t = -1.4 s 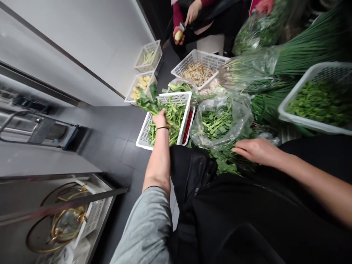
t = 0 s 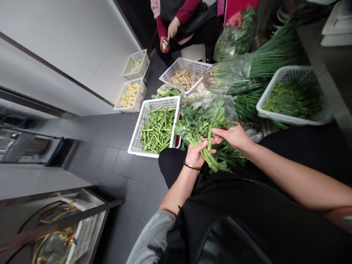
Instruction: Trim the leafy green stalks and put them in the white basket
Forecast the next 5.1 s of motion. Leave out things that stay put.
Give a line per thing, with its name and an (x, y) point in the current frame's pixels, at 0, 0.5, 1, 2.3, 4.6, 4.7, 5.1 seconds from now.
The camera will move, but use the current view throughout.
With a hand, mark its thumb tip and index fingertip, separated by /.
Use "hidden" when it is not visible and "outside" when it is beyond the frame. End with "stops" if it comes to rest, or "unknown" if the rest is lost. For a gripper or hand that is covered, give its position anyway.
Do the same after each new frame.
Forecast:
bunch of leafy green stalks: (200, 132) (198, 130) (199, 130) (202, 136) (202, 140) (197, 139) (198, 134)
left hand: (209, 142)/(205, 140) (211, 141)/(202, 139) (211, 140)/(203, 139) (210, 139)/(207, 139) (212, 145)/(216, 145) (205, 145)/(210, 143) (205, 139)/(204, 139)

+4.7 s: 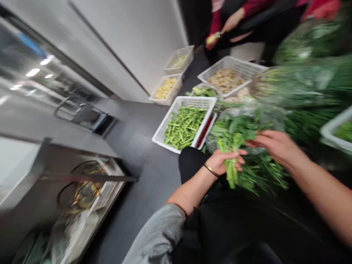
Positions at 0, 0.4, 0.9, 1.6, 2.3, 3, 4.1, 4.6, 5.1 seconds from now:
bunch of leafy green stalks: (231, 145) (234, 140) (237, 137) (231, 145) (235, 152) (235, 146) (231, 138) (236, 141) (244, 141)
left hand: (241, 154)/(246, 154) (243, 148)/(240, 148) (251, 150)/(240, 148) (242, 147)/(237, 150) (244, 150)/(245, 156) (250, 152)/(243, 154) (239, 141)/(234, 142) (242, 144)/(234, 146) (247, 149)/(245, 151)
right hand: (253, 140)/(253, 144) (247, 144)/(249, 148) (246, 145)/(251, 155) (255, 162)/(256, 163) (256, 157)/(256, 159) (250, 176)/(262, 180) (247, 155)/(250, 159) (248, 158)/(255, 165) (253, 145)/(256, 148)

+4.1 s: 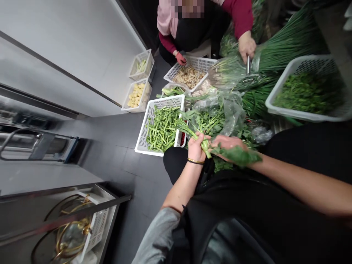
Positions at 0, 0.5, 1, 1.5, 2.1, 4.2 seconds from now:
bunch of leafy green stalks: (198, 132) (203, 133) (208, 132) (206, 129) (202, 130) (143, 113)
left hand: (205, 133)/(202, 134) (208, 134)/(204, 138) (212, 139)/(212, 140) (212, 135)/(211, 136) (206, 129)/(207, 132) (163, 116)/(163, 117)
right hand: (213, 144)/(217, 146) (214, 145)/(222, 150) (215, 134)/(219, 135) (211, 133)/(215, 138) (226, 161)/(228, 161) (220, 152)/(220, 151)

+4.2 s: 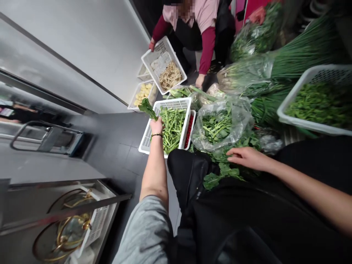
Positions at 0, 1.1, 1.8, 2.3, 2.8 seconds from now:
bunch of leafy green stalks: (151, 112) (220, 135) (225, 143) stops
left hand: (171, 116)/(170, 117) (226, 142)/(219, 138) (232, 147)/(223, 143) (229, 144)/(231, 149) (225, 137)/(230, 150)
right hand: (228, 157)/(227, 156) (223, 144)/(232, 151) (225, 137)/(231, 145) (228, 134)/(231, 138) (228, 142)/(231, 146)

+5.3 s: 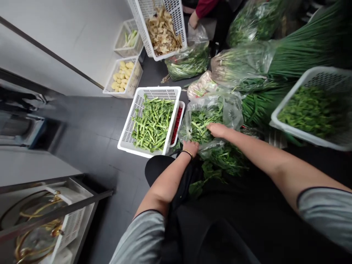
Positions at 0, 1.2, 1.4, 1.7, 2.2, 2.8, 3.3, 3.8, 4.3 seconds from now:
clear plastic bag of greens: hidden (208, 116) (213, 122) (212, 117) (209, 117) (209, 119) (232, 130) stops
bunch of leafy green stalks: hidden hidden hidden (203, 132) (206, 136) (205, 133) (219, 125) (197, 98) (187, 110)
right hand: (211, 132)/(207, 129) (212, 137)/(207, 130) (225, 119)/(223, 116) (212, 134)/(211, 129) (204, 146)/(209, 134) (209, 134)/(211, 132) (226, 127)/(223, 125) (229, 71)/(224, 90) (195, 137)/(199, 125)

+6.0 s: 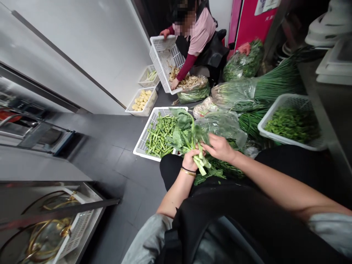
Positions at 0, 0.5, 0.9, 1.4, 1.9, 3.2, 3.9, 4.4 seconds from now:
bunch of leafy green stalks: (190, 139) (188, 140) (195, 140) (195, 140) (197, 143) (194, 145) (193, 141) (201, 142)
left hand: (197, 148)/(198, 150) (196, 149)/(197, 151) (199, 152)/(198, 150) (201, 156)/(201, 154) (201, 155)/(203, 155) (197, 153)/(197, 156) (201, 147)/(199, 146) (209, 149)/(212, 151)
right hand: (204, 146)/(206, 148) (200, 135)/(205, 144) (212, 160)/(215, 163) (203, 132)/(205, 142) (205, 135)/(207, 141) (207, 133)/(212, 141) (201, 141)/(203, 144) (212, 132)/(216, 138)

